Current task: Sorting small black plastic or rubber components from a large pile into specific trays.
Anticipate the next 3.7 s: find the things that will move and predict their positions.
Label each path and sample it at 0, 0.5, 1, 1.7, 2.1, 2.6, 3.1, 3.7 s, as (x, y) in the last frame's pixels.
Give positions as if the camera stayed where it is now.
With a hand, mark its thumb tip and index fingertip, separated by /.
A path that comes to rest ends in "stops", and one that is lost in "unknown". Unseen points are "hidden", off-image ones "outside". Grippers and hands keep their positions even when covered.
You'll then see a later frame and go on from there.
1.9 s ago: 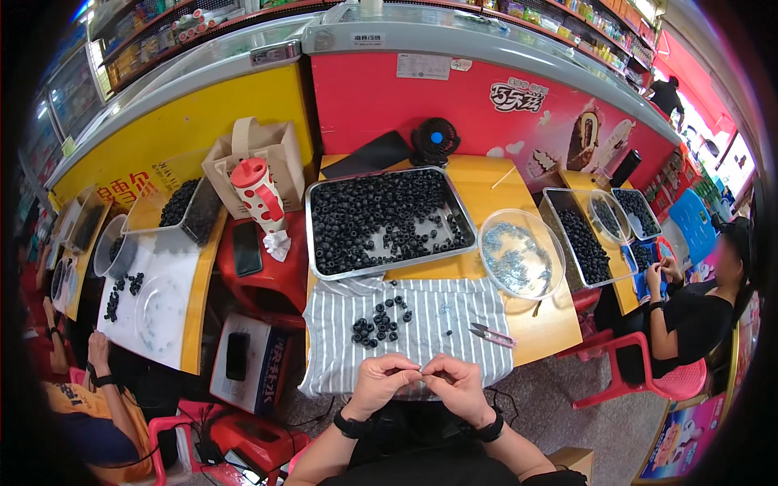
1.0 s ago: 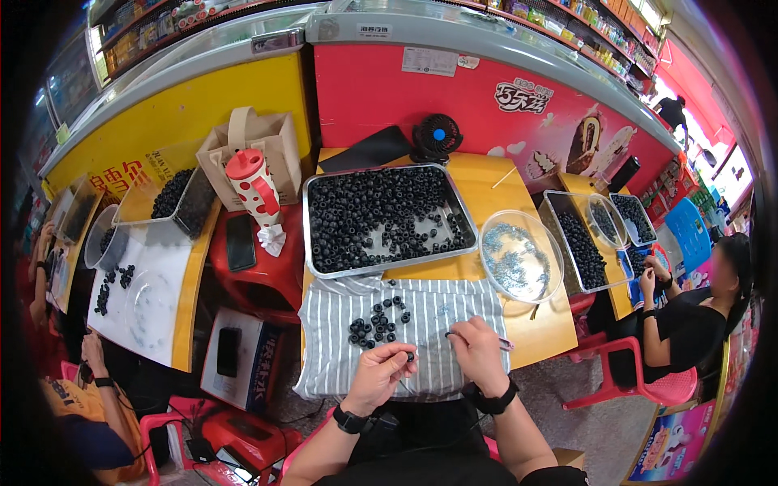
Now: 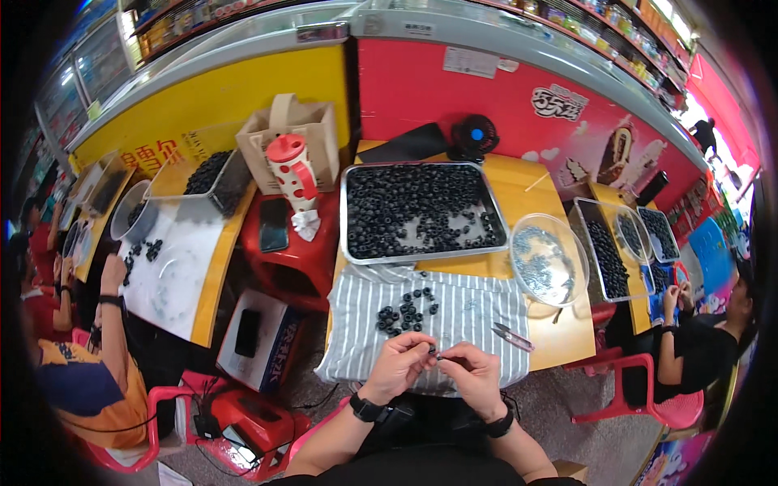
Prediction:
small black ring component: (432, 352) (435, 353) (436, 355) (432, 364) (629, 265) hidden hidden hidden
small black ring component: hidden hidden hidden hidden hidden (418, 333) (444, 355) (431, 349)
left hand: (424, 345)/(432, 341) (426, 350)/(432, 344) (428, 353)/(437, 346) (424, 360)/(436, 334) (424, 346)/(430, 354) (420, 375)/(417, 385) (435, 354)/(447, 342) (426, 352)/(434, 341)
right hand: (441, 364)/(442, 358) (438, 362)/(442, 358) (436, 364)/(441, 353) (432, 372)/(430, 361) (624, 273)/(631, 258) (422, 340)/(424, 332) (448, 360)/(448, 351) (450, 342)/(448, 339)

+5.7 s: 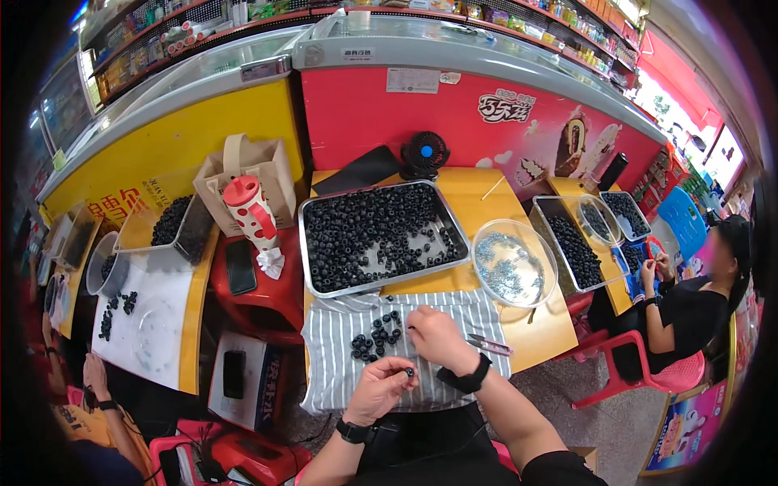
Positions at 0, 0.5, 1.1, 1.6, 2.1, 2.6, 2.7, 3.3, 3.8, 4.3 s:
small black ring component: hidden hidden hidden hidden hidden hidden (407, 333) (409, 375) (410, 372) (416, 381)
left hand: (403, 374)/(410, 365) (405, 375)/(409, 364) (410, 381)/(417, 358) (404, 382)/(412, 358) (402, 377)/(410, 386) (404, 375)/(409, 380) (404, 374)/(409, 376) (402, 374)/(411, 367) (402, 375)/(411, 366) (410, 384)/(417, 376)
right hand: (412, 332)/(413, 328) (416, 381)/(419, 375) (414, 391)/(414, 378) (409, 391)/(404, 380) (570, 282)/(576, 265) (403, 339)/(403, 331) (407, 340)/(410, 331) (456, 354)/(458, 348) (430, 377)/(434, 373) (417, 389)/(423, 386)

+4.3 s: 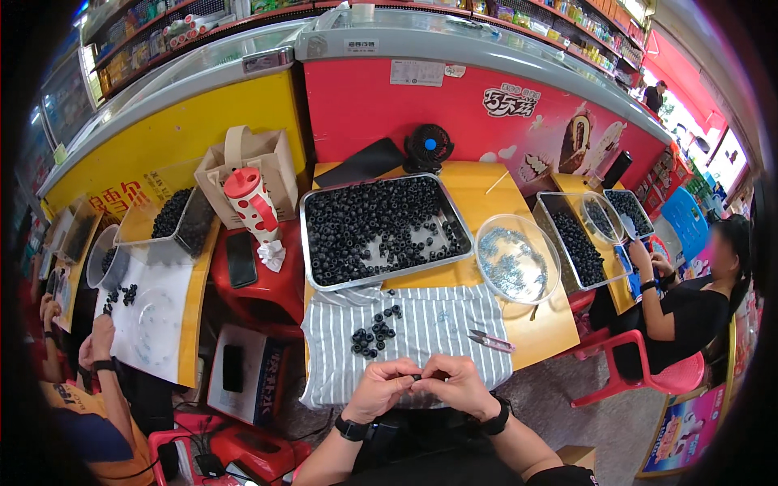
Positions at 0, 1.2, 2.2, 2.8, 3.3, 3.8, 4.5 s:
left hand: (410, 380)/(417, 371) (404, 372)/(413, 362) (404, 370)/(411, 362) (404, 371)/(411, 362) (407, 372)/(414, 363) (406, 374)/(413, 361) (407, 378)/(416, 355)
right hand: (417, 385)/(424, 381) (416, 316)/(419, 313) (420, 377)/(421, 373) (418, 378)/(419, 376) (417, 379)/(422, 375) (415, 381)/(418, 373) (423, 386)/(421, 371)

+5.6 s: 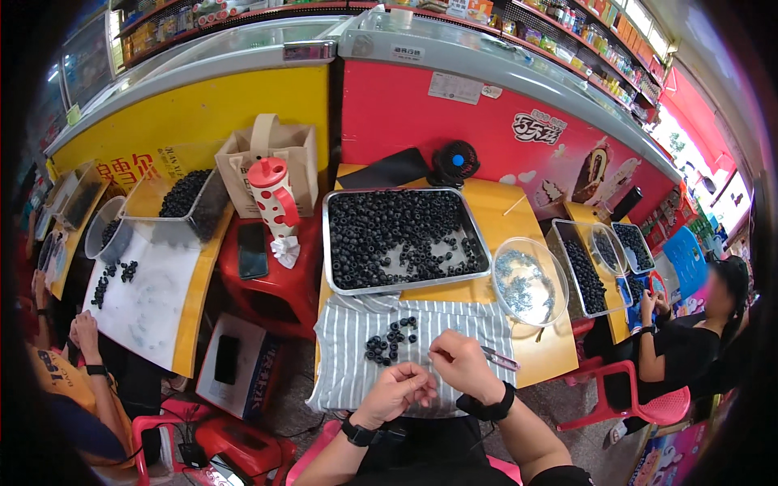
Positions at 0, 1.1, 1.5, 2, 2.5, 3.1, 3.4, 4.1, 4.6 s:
right hand: (433, 352)/(435, 350) (469, 350)/(470, 344) (433, 385)/(436, 381) (430, 381)/(433, 378) (429, 380)/(432, 377) (428, 383)/(430, 379) (430, 383)/(428, 379) (430, 379)/(430, 375) (438, 381)/(437, 377)

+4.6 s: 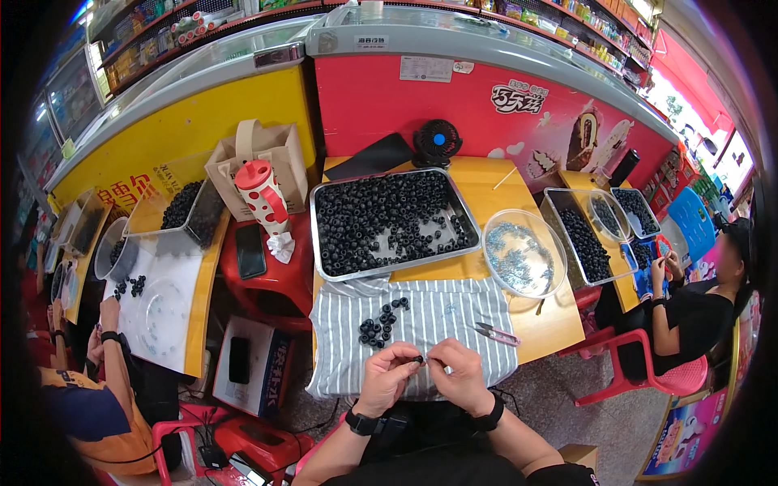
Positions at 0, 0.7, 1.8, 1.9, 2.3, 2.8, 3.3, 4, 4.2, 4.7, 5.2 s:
left hand: (415, 367)/(416, 354) (413, 363)/(416, 353) (409, 363)/(410, 352) (409, 363)/(410, 353) (409, 364)/(410, 354) (411, 366)/(414, 357) (408, 369)/(414, 340) (401, 365)/(414, 346) (413, 368)/(424, 362) (413, 375)/(421, 374) (421, 378)/(427, 381)
right hand: (434, 361)/(431, 357) (424, 378)/(410, 364) (426, 367)/(427, 360) (423, 366)/(423, 360) (426, 367)/(424, 361) (424, 369)/(423, 364) (416, 380)/(410, 363) (513, 313)/(516, 305) (601, 271)/(605, 260) (381, 334)/(367, 324) (435, 328)/(434, 324)

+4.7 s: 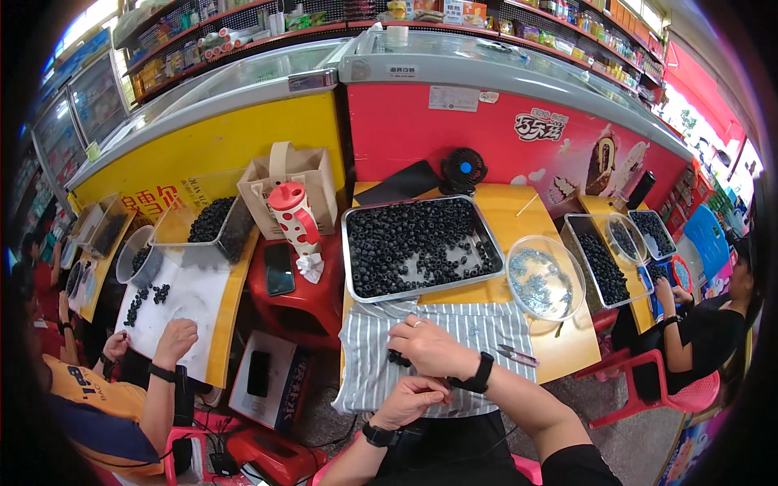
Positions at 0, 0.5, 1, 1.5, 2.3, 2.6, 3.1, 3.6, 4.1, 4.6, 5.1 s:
left hand: (437, 394)/(444, 393) (445, 396)/(450, 399) (440, 394)/(448, 393) (434, 383)/(442, 372) (440, 389)/(446, 371) (437, 388)/(440, 374) (440, 393)/(438, 384) (449, 396)/(451, 387) (439, 389)/(446, 379) (436, 386)/(444, 376) (433, 385)/(440, 375)
right hand: (408, 354)/(395, 344) (460, 349)/(459, 346) (420, 340)/(422, 338) (443, 390)/(444, 382) (471, 341)/(472, 341) (453, 385)/(454, 381) (451, 391)/(451, 389) (452, 390)/(455, 391) (447, 385)/(452, 387) (440, 343)/(437, 337) (461, 360)/(461, 357)

